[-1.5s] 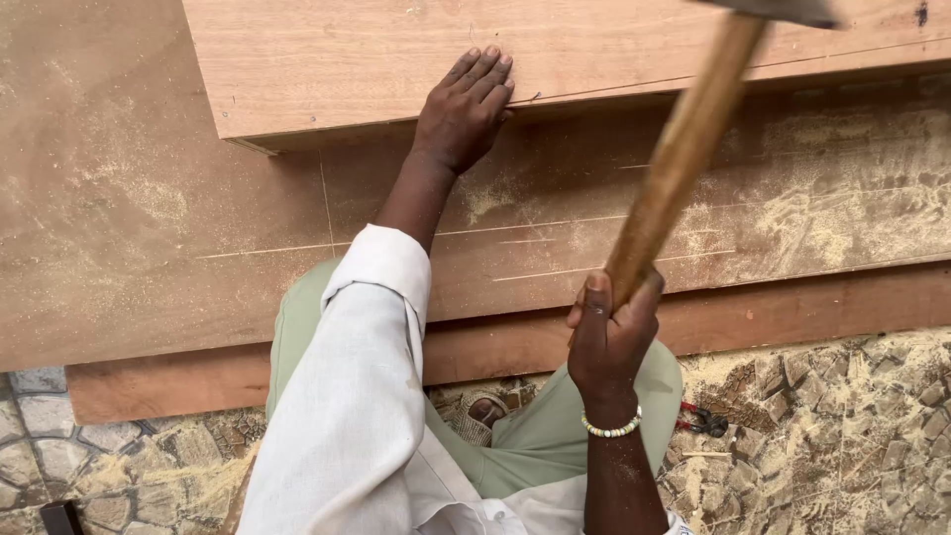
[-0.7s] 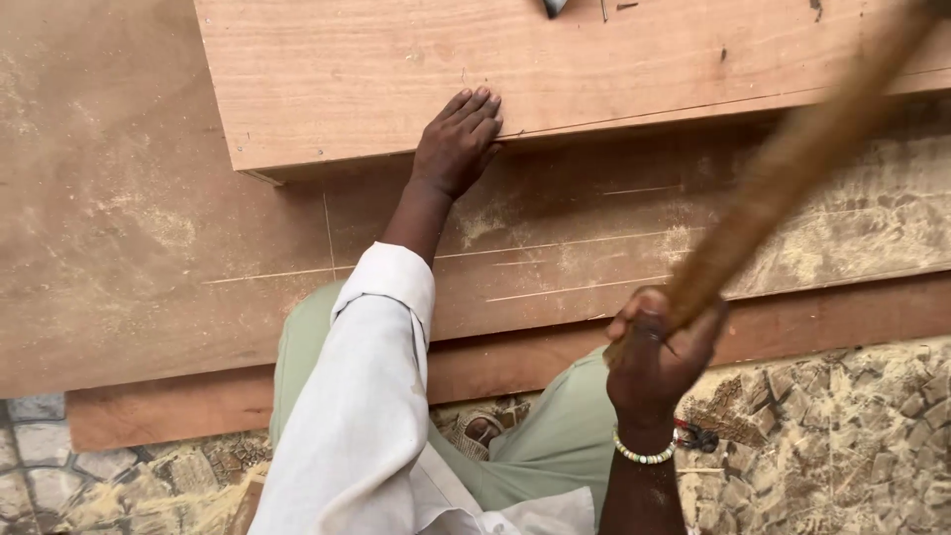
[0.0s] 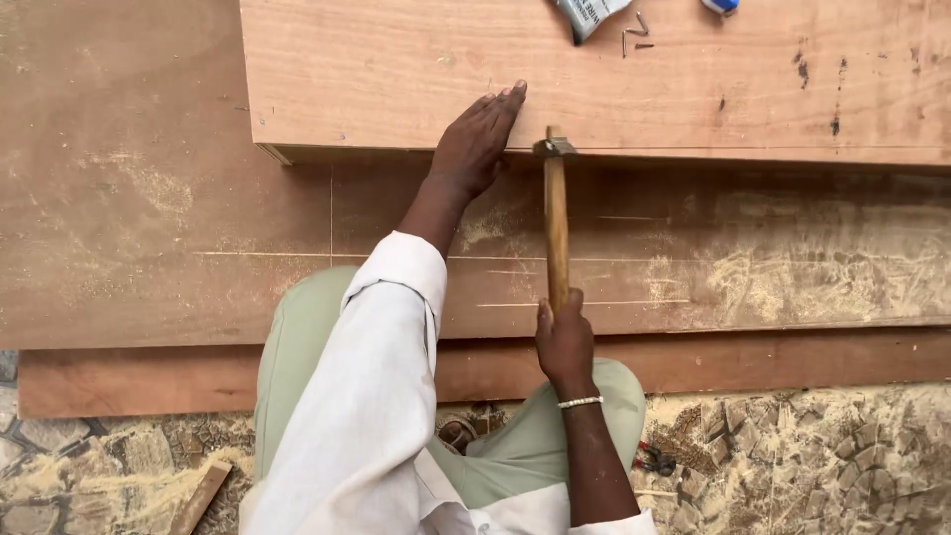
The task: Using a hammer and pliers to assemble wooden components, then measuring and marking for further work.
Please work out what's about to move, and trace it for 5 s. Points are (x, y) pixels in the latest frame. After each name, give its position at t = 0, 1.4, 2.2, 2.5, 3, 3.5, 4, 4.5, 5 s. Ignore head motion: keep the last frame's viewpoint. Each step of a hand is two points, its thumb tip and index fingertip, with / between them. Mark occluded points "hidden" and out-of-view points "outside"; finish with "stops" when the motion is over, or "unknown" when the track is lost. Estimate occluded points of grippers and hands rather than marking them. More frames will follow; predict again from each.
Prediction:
wooden-handled hammer: (556, 226) (601, 284) (629, 287) (632, 277) (634, 277) (649, 277) (662, 223) (665, 237) (657, 231)
left hand: (499, 147)/(524, 91) (506, 172)/(515, 104) (614, 76)/(611, 73) (610, 56)/(613, 55) (636, 146)/(642, 146) (634, 154)/(647, 150) (622, 159)/(645, 132) (611, 179)/(617, 147) (610, 164)/(610, 149)
right hand: (543, 304)/(562, 304) (578, 325)/(569, 326) (619, 308)/(597, 306) (622, 302)/(601, 300) (624, 300)/(604, 299) (627, 307)/(611, 306) (643, 296)/(646, 292) (648, 300)/(644, 304) (650, 295)/(658, 293)

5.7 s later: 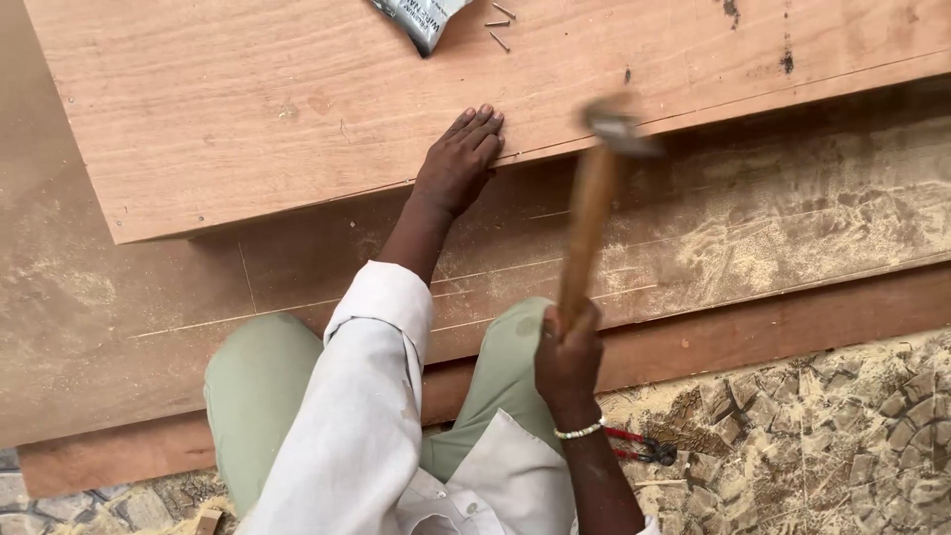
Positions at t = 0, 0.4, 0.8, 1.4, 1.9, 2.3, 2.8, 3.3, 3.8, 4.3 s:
wooden-handled hammer: (588, 223) (632, 223) (834, 357) (539, 238) (603, 233) (639, 345) (649, 405) (752, 303) (751, 310) (742, 299)
left hand: (494, 147)/(497, 132) (490, 163)/(498, 120) (490, 163)/(493, 108) (472, 165)/(482, 98) (375, 443)/(341, 410) (423, 379)/(407, 347) (440, 295)/(429, 277) (558, 147)/(561, 144) (531, 81)/(535, 77) (622, 136)/(628, 133)
right hand: (545, 308)/(564, 297) (555, 308)/(574, 301) (605, 309)/(632, 302) (537, 319)/(558, 314) (587, 305)/(608, 295) (630, 394)/(631, 393) (609, 466)/(609, 453) (679, 385)/(678, 369) (710, 364)/(701, 355) (695, 355)/(687, 346)

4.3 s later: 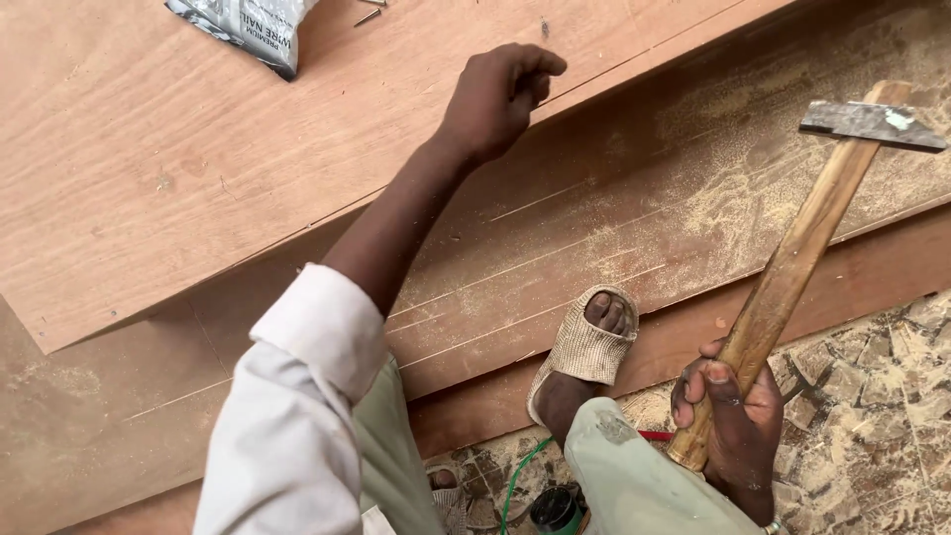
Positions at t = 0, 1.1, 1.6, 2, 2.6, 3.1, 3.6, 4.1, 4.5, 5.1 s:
wooden-handled hammer: (792, 267) (627, 165) (685, 185) (717, 199) (693, 209) (691, 212) (655, 177) (677, 163) (840, 163) (635, 173)
steel nail: hidden (568, 69) hidden hidden hidden hidden (581, 75) (580, 83) (570, 90) (570, 90)
left hand: (546, 78)/(558, 68) (561, 68)/(571, 32) (544, 77)/(568, 67) (558, 73)/(569, 34) (550, 172)/(561, 175) (584, 46)/(579, 53) (586, 67)/(589, 42) (582, 78)/(585, 34) (559, 98)/(560, 64) (544, 95)/(554, 48)
right hand: (713, 366)/(709, 348) (620, 271)/(670, 203) (656, 294)/(708, 235) (677, 281)/(733, 231) (665, 289)/(710, 239) (665, 289)/(711, 241) (644, 273)/(699, 212) (647, 277)/(705, 215) (693, 279)/(779, 228) (645, 263)/(711, 204)

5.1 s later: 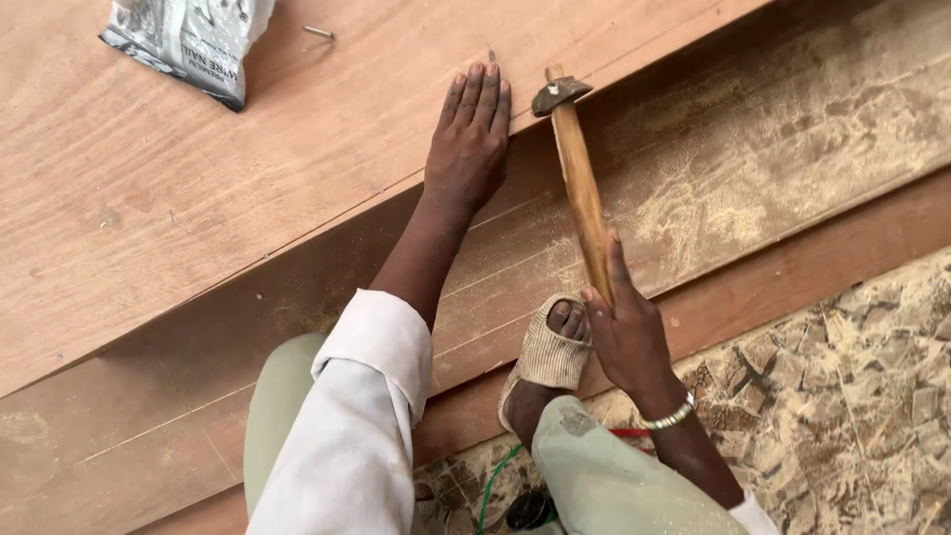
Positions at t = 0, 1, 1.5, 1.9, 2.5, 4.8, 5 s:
wooden-handled hammer: (582, 193) (923, 319) (901, 296) (625, 223) (743, 214) hidden hidden
left hand: (493, 119)/(500, 75) (480, 121)/(486, 76) (455, 130)/(442, 76) (481, 167)/(435, 94) (301, 121)/(296, 114) (562, 106)/(558, 89) (548, 88)/(544, 72)
right hand: (598, 277)/(653, 219) (649, 264)/(673, 242) (670, 256)/(679, 223) (635, 308)/(657, 292) (724, 322)/(756, 300) unknown

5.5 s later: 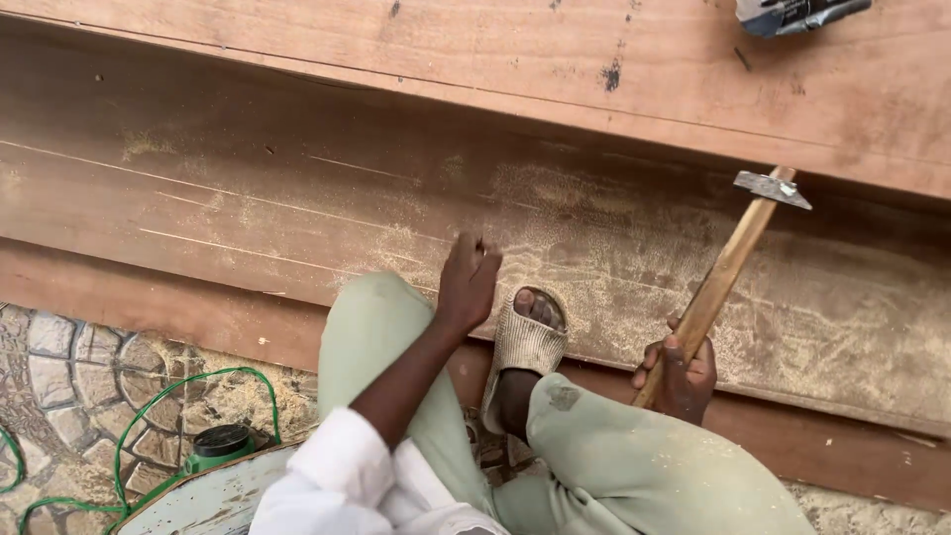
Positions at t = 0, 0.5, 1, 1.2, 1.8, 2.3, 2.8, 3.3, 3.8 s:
wooden-handled hammer: (716, 285) (669, 307) (638, 294) (642, 286) (638, 226) (599, 209) (630, 215) (589, 209) (604, 205)
steel nail: hidden hidden hidden hidden (533, 123) (542, 124) (554, 128) stops
left hand: (496, 248)/(488, 250) (522, 147)/(523, 136) (567, 196)/(582, 176) (585, 104)/(592, 96) (571, 107)/(576, 98) (558, 115)/(562, 69) (556, 144)/(561, 90) (543, 133)/(542, 105) (535, 132)/(541, 105)
right hand: (674, 336)/(672, 323) (631, 366)/(631, 357) (605, 346)/(604, 335) (606, 344)/(607, 328) (604, 305)/(612, 297) (592, 303)/(625, 274) (600, 312)/(623, 289) (608, 307)/(634, 288) (591, 298)/(613, 282)

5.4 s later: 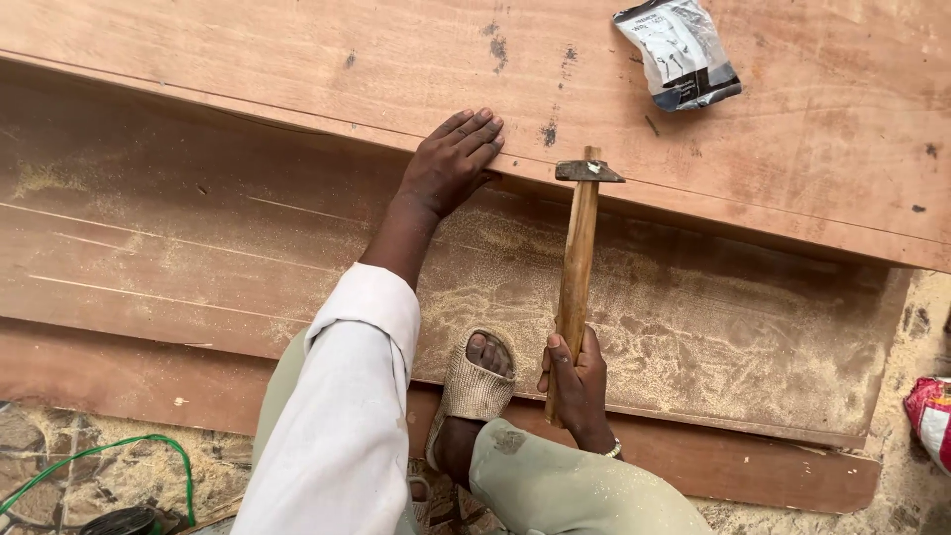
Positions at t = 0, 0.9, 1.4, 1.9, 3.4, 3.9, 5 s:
wooden-handled hammer: (575, 275) (512, 178) (489, 143) stops
red-handled pliers: hidden outside outside outside (434, 449) (420, 437) (491, 383)
left hand: (497, 168)/(503, 138) (390, 373)/(372, 342) outside outside (451, 285)/(452, 228) (471, 293)/(459, 278) (485, 326)/(478, 304)

